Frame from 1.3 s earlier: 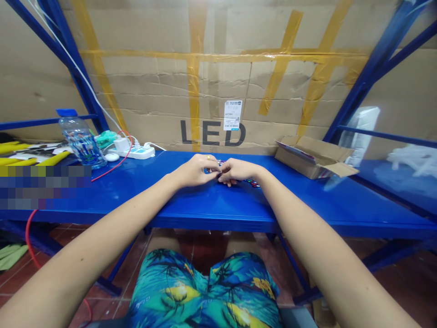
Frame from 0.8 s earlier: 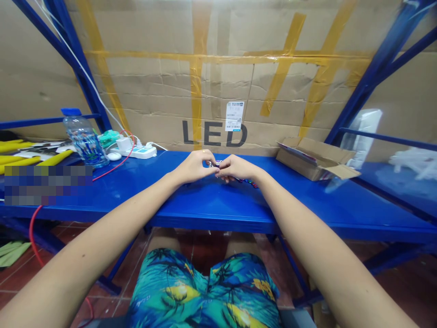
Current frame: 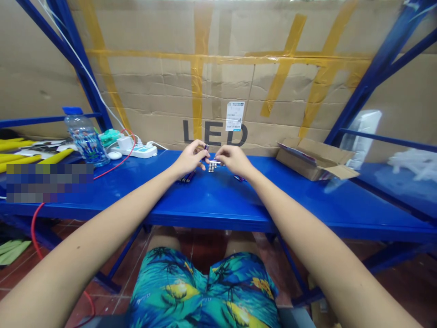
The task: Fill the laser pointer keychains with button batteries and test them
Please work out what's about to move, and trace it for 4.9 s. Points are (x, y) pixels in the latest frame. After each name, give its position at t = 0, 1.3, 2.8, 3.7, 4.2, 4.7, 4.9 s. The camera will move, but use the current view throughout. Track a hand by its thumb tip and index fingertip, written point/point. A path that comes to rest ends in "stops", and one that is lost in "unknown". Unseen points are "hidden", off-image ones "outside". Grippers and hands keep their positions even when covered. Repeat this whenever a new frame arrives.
blue laser pointer keychain: (206, 149) (214, 163) stops
left hand: (209, 152)/(206, 149) (218, 165)/(215, 167) (219, 165)/(218, 167) (218, 167)/(213, 169) (220, 166)/(216, 170) stops
right hand: (216, 160)/(216, 161) (219, 165)/(224, 168) stops

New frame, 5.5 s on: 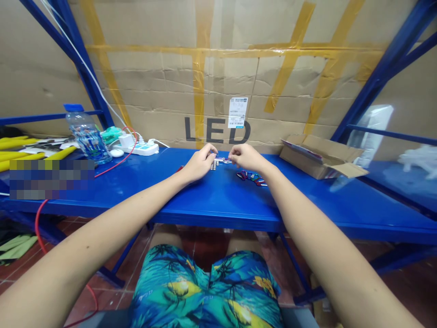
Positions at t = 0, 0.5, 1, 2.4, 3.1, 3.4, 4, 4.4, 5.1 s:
left hand: (216, 154)/(217, 156) (219, 154)/(216, 157) (223, 166)/(219, 168) (219, 161)/(218, 163) (214, 160)/(216, 157) (217, 158)/(217, 156) (213, 143)/(216, 143) (193, 128)/(213, 141) (193, 128)/(213, 143)
right hand: (230, 160)/(231, 162) (238, 178)/(238, 177) (223, 166)/(225, 170) (223, 157)/(225, 160) (229, 156)/(228, 156) (222, 159)/(222, 159) (224, 155)/(231, 159) (222, 158)/(228, 161) (221, 159)/(225, 164)

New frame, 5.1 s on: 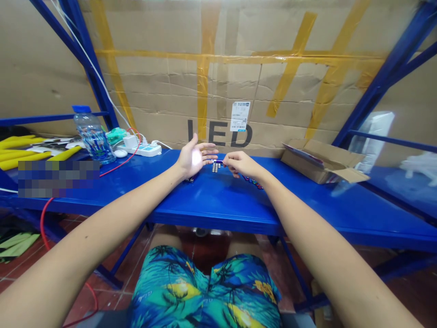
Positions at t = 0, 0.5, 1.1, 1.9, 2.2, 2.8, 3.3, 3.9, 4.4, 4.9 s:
left hand: (196, 131)/(215, 146) (198, 132)/(216, 148) (200, 133)/(218, 147) (198, 133)/(218, 147) (199, 133)/(218, 148) (200, 133)/(218, 148) (200, 133)/(218, 149) (200, 133)/(217, 149) (206, 141)/(207, 151) (201, 144)/(202, 152)
right hand: (222, 161)/(226, 166) (223, 162)/(226, 167) (224, 162)/(227, 166) (223, 162)/(227, 166) (224, 162)/(228, 166) (224, 157)/(233, 165) (224, 158)/(233, 165) (224, 157)/(232, 164) (223, 153)/(225, 158) (219, 157)/(218, 159)

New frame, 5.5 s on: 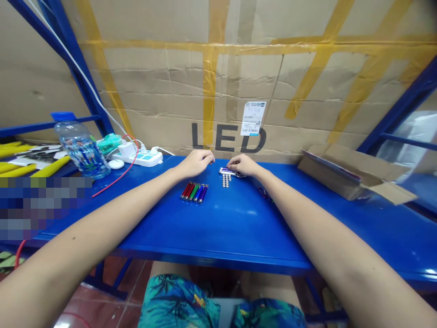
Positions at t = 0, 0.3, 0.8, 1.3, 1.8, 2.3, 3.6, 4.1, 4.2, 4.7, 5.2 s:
blue laser pointer keychain: (203, 193) (203, 193) (203, 193) (203, 193) (211, 190) (248, 176) (245, 181) (243, 185) stops
silver button battery: hidden hidden hidden hidden hidden hidden (234, 202) (234, 202) (234, 201) (233, 198) (236, 194)
left hand: (213, 155)/(213, 164) (209, 156)/(210, 165) (207, 160)/(207, 167) (208, 178)/(211, 181) (212, 183)/(215, 186) (222, 180)/(226, 184) (223, 185)/(230, 190) (235, 202)/(238, 199) (237, 203)/(236, 199) (233, 200)/(236, 200) (227, 198)/(227, 200)
right hand: (228, 167)/(226, 168) (227, 167)/(225, 168) (228, 162)/(227, 166) (217, 198)/(208, 193) (213, 202)/(217, 206) (248, 180)/(250, 177) (247, 185)/(245, 182) (248, 190)/(244, 191) (247, 190)/(244, 191) (247, 190)/(245, 191) (244, 191)/(240, 193)

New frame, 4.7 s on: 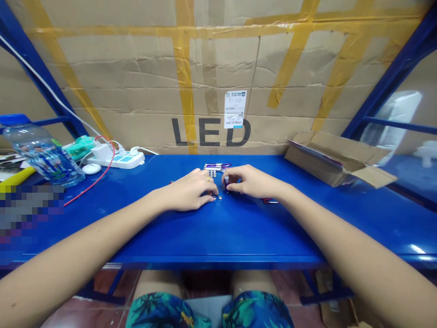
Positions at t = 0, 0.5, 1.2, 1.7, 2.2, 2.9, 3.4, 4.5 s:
blue laser pointer keychain: (225, 182) (222, 183) (221, 187) (222, 187) (223, 185) (221, 185) (224, 184) (214, 183)
silver button battery: (214, 196) (216, 191) (220, 184) (222, 185) (224, 182) hidden hidden hidden
silver button battery: (217, 200) (217, 200) (217, 200) (217, 200) (219, 193) (222, 183) (226, 180) hidden
silver button battery: (221, 197) (221, 197) (221, 197) (221, 197) (221, 197) (221, 197) hidden (211, 180)
left hand: (214, 198)/(218, 198) (208, 196)/(209, 199) (219, 186)/(222, 187) (215, 184)/(217, 185) (214, 198)/(212, 200) (218, 183)/(221, 185) (219, 197)/(221, 199) (214, 181)/(214, 181)
right hand: (228, 187)/(226, 188) (225, 188)/(221, 190) (223, 190)/(217, 192) (224, 189)/(219, 192) (226, 188)/(219, 190) (224, 189)/(221, 191) (227, 187)/(224, 191) (213, 186)/(214, 192)

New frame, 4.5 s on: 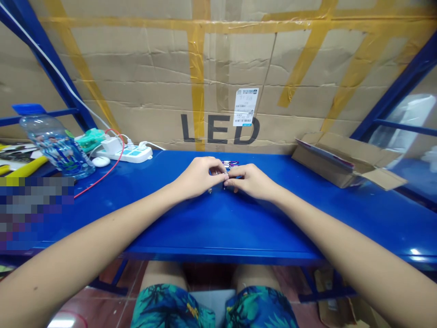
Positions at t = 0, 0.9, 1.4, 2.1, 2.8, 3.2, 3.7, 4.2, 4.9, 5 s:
blue laser pointer keychain: (225, 179) (217, 168) (221, 175) (227, 178) (228, 178) (229, 178) (223, 175) (216, 171) (218, 171) (218, 168)
silver end cap with chain: (210, 190) (239, 164) (232, 172) (233, 178) (232, 178) (233, 178) (232, 173) (224, 167) stops
small colored carabiner clip: hidden hidden hidden hidden hidden hidden hidden (256, 183) (235, 168) (233, 168)
left hand: (226, 177)/(226, 177) (222, 166)/(222, 165) (232, 177)/(227, 178) (229, 179)/(231, 183) (229, 177)/(228, 185) (231, 179)/(230, 183) (232, 175)/(234, 176) (229, 169)/(229, 168) (229, 175)/(233, 169) (229, 173)/(231, 167)
right hand: (225, 182)/(225, 188) (239, 160)/(239, 164) (233, 171)/(234, 174) (233, 179)/(242, 188) (232, 179)/(241, 188) (232, 179)/(242, 186) (234, 172)/(238, 182) (251, 180)/(258, 181) (235, 172)/(237, 172) (232, 171)/(235, 172)

